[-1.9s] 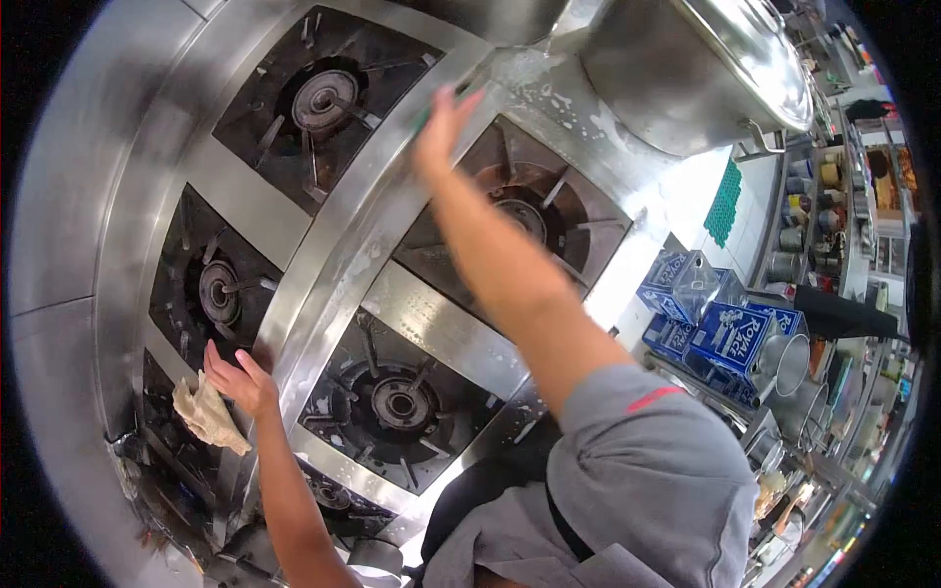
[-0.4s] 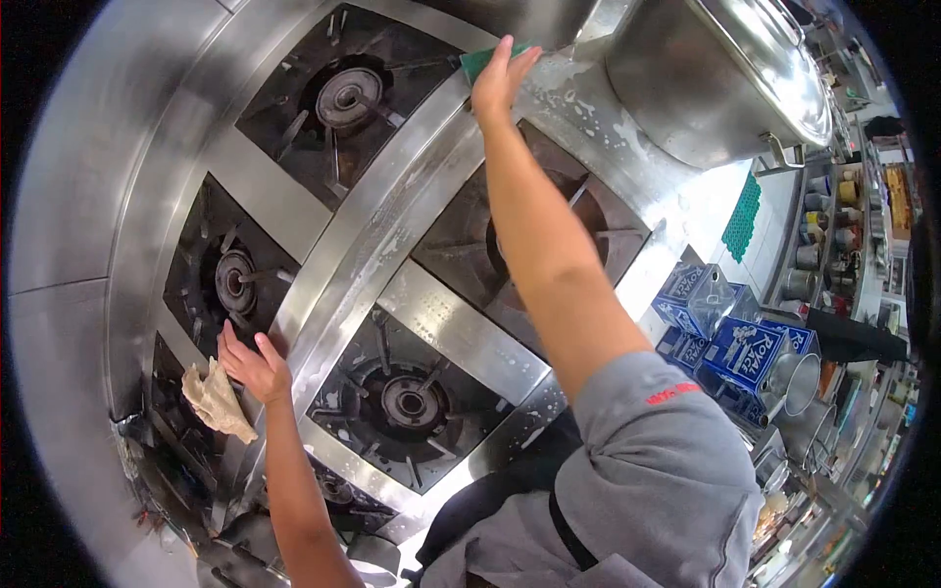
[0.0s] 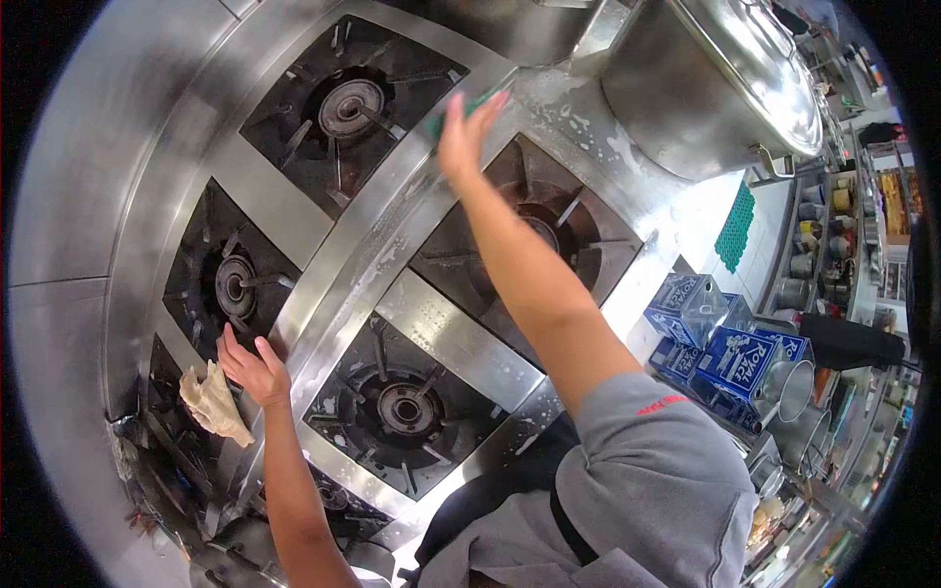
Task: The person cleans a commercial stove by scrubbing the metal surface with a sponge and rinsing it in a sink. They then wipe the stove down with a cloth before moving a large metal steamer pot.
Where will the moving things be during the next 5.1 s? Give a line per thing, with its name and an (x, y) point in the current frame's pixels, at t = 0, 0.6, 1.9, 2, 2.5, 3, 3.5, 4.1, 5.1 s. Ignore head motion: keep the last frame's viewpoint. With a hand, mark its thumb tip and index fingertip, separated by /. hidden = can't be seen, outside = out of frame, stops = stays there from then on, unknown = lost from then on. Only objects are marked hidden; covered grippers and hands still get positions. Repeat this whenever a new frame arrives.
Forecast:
green scouring pad: (450, 121) hidden (484, 83) (461, 105) (469, 107) (490, 91) (440, 131) (413, 162) (386, 183)

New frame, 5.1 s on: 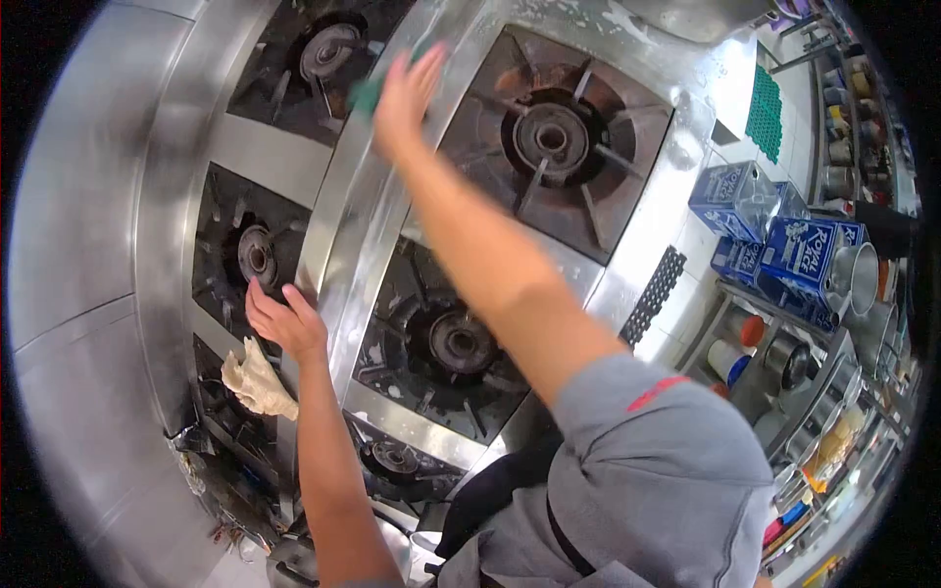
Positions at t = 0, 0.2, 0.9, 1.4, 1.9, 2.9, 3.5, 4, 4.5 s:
green scouring pad: (373, 93) (365, 127) (365, 125) (360, 157) (387, 103) (407, 81) (399, 224) (694, 332) (689, 328)
dark sponge with yellow edge: hidden hidden hidden hidden hidden hidden hidden (699, 342) (678, 347)
left hand: (287, 285)/(253, 279) (289, 281)/(257, 275) (291, 278)/(258, 272) (291, 280)/(253, 272) (299, 278)/(254, 269) (296, 274)/(248, 269) (295, 276)/(245, 277) (618, 363)/(604, 346) (659, 357)/(653, 363)
right hand: (396, 56)/(441, 48) (356, 118)/(414, 81) (365, 91)/(424, 68) (363, 111)/(425, 83) (388, 74)/(442, 65) (406, 47)/(452, 46) (389, 188)/(396, 168) (714, 294)/(688, 309) (706, 293)/(680, 321)

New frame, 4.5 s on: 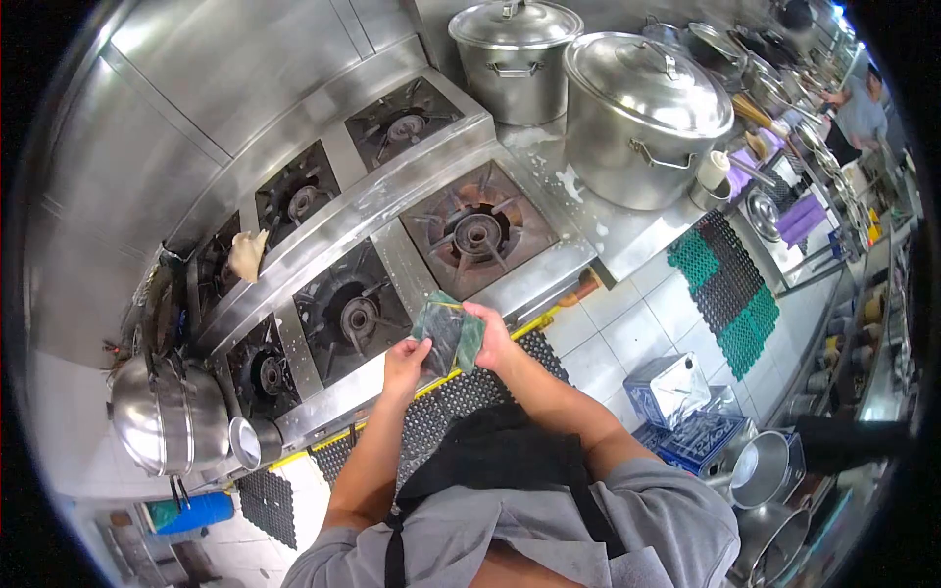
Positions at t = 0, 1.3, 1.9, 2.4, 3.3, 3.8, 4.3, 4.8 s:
green scouring pad: (453, 329) (385, 265) (390, 182) (410, 172) (462, 130) (479, 132) (461, 146) (438, 168)
dark sponge with yellow edge: (440, 335) (395, 289) hidden hidden hidden hidden hidden hidden
left hand: (427, 336)/(426, 345) (388, 279)/(395, 294) (315, 233)/(304, 201) (315, 227)/(304, 197) stops
right hand: (466, 303)/(439, 306) (396, 265)/(385, 269) (375, 173)/(406, 175) (413, 157)/(441, 163) (450, 117)/(479, 131) (477, 114)/(500, 129) (465, 123)/(484, 139) (445, 139)/(461, 153)

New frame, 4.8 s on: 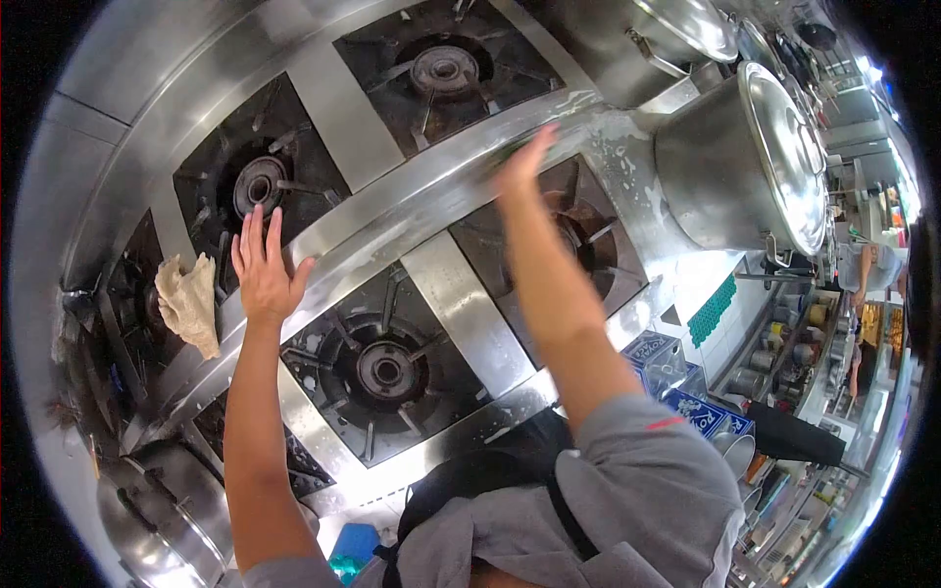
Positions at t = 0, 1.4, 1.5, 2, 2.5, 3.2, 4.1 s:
green scouring pad: (515, 157) hidden hidden (439, 192) (452, 182) (471, 170) hidden
left hand: (310, 257)/(275, 209) (313, 251)/(281, 204) (312, 251)/(279, 205) (308, 249)/(276, 204) (309, 249)/(276, 204) (309, 250)/(274, 206) (318, 255)/(298, 217)
right hand: (552, 127)/(541, 135) (519, 129)/(541, 138) (440, 161)/(491, 161) (448, 159)/(488, 169) (491, 143)/(512, 150) (480, 153)/(499, 162) unknown

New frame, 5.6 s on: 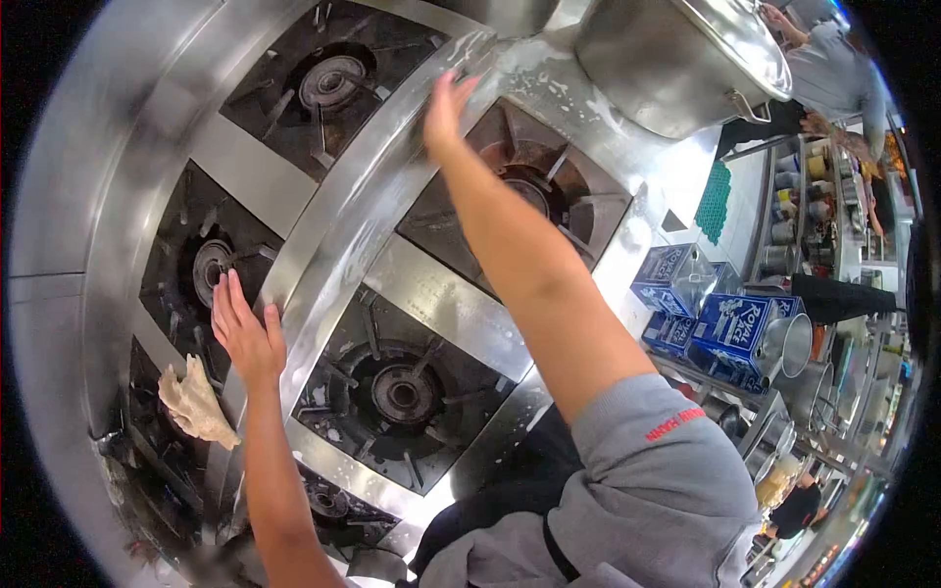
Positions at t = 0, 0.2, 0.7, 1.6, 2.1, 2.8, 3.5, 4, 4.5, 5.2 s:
green scouring pad: hidden hidden hidden (491, 21) (437, 76) (263, 315) (348, 236) (305, 326) (228, 502) (274, 399)
beige cloth: (196, 403) (196, 403) (196, 403) (196, 403) (196, 403) (196, 403) (171, 482) (510, 566) (569, 535) (584, 526)
right hand: (459, 60)/(482, 70) (479, 33)/(495, 47) (454, 45)/(484, 44) (482, 47)/(470, 31) (438, 101)/(413, 83) (282, 342)/(253, 339) (341, 250)/(336, 231) (330, 309)/(308, 343) (245, 492)/(241, 501) (299, 406)/(287, 403)

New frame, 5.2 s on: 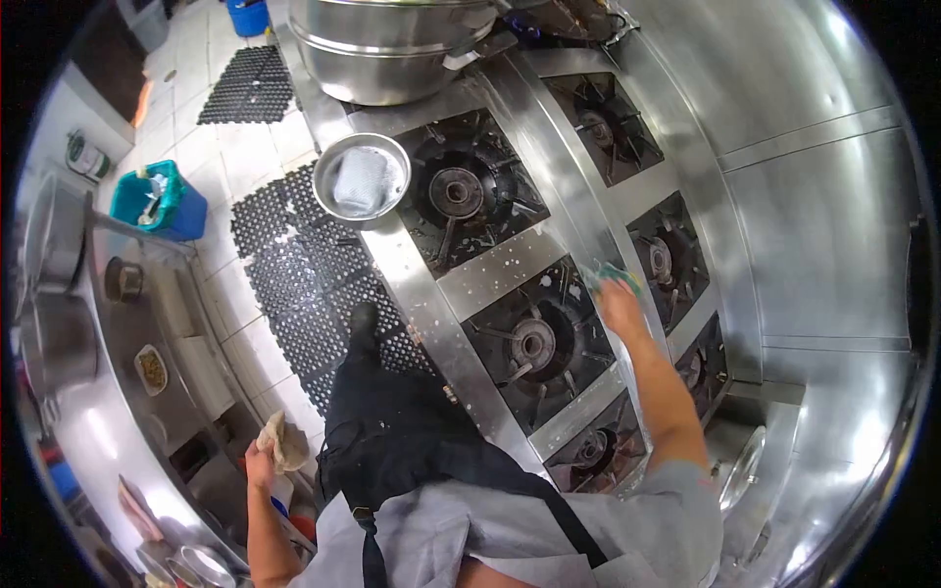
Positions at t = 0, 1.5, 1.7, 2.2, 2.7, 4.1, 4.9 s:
green scouring pad: (616, 282) (350, 164) (366, 165) (436, 144) (485, 263) (621, 380) (589, 518)
beige cloth: (282, 442) (313, 194) (314, 194) (312, 186) (281, 207) (313, 214) (230, 312)
left hand: (270, 439)/(272, 433) (322, 171)/(319, 163) (328, 172)/(322, 164) (328, 159)/(326, 160) (280, 185)/(290, 173) (325, 185)/(325, 190) (236, 260)/(244, 285)
right hand: (602, 294)/(601, 281) (352, 188)/(362, 167) (337, 191)/(345, 172) (457, 162)/(463, 165) (474, 273)/(503, 259) (607, 379)/(622, 372) (583, 523)/(595, 516)

